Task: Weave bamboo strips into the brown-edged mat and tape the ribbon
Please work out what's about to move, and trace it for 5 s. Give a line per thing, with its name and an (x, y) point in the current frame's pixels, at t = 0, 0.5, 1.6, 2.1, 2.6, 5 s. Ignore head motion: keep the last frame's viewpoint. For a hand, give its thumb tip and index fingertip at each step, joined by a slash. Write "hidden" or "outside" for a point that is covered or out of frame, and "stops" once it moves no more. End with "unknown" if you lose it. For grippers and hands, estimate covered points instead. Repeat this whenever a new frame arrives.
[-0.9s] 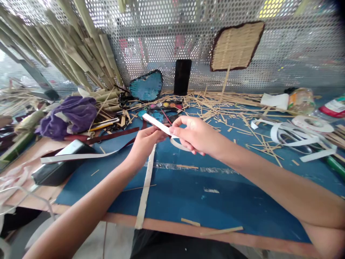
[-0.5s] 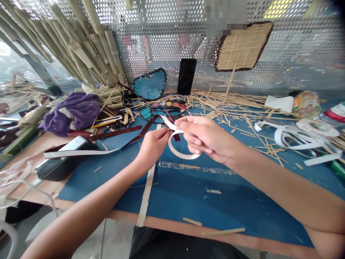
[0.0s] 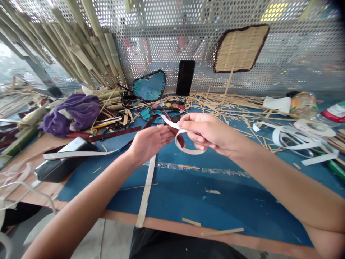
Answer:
dark brown ribbon with white tape backing: (134, 140) (133, 140) (121, 146) (117, 150) (134, 141) (312, 161)
thin white tape roll: (190, 142) hidden hidden (179, 140) (184, 143) (245, 118)
left hand: (168, 128)/(183, 129) (161, 125)/(169, 123) (144, 110)/(150, 102) (136, 105)/(144, 97) (172, 129)/(179, 125) (178, 136)/(178, 135)
right hand: (177, 124)/(182, 129) (165, 150)/(167, 150) (168, 131)/(172, 135) (171, 127)/(173, 132) (173, 130)/(176, 136) unknown

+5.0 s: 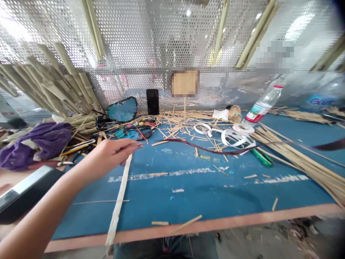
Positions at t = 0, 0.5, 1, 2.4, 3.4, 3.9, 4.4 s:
dark brown ribbon with white tape backing: (208, 150) (219, 128) (234, 103) (244, 118) stops
brown-edged woven bamboo mat with handle: (185, 83) (185, 83) (184, 84) (191, 101) (185, 105) (183, 104) (208, 90)
left hand: (138, 148)/(142, 148) (211, 80)/(212, 87) (188, 97)/(186, 98) (180, 92)/(181, 93) (168, 94)/(173, 99) (166, 94)/(172, 96) (160, 99)/(147, 89)

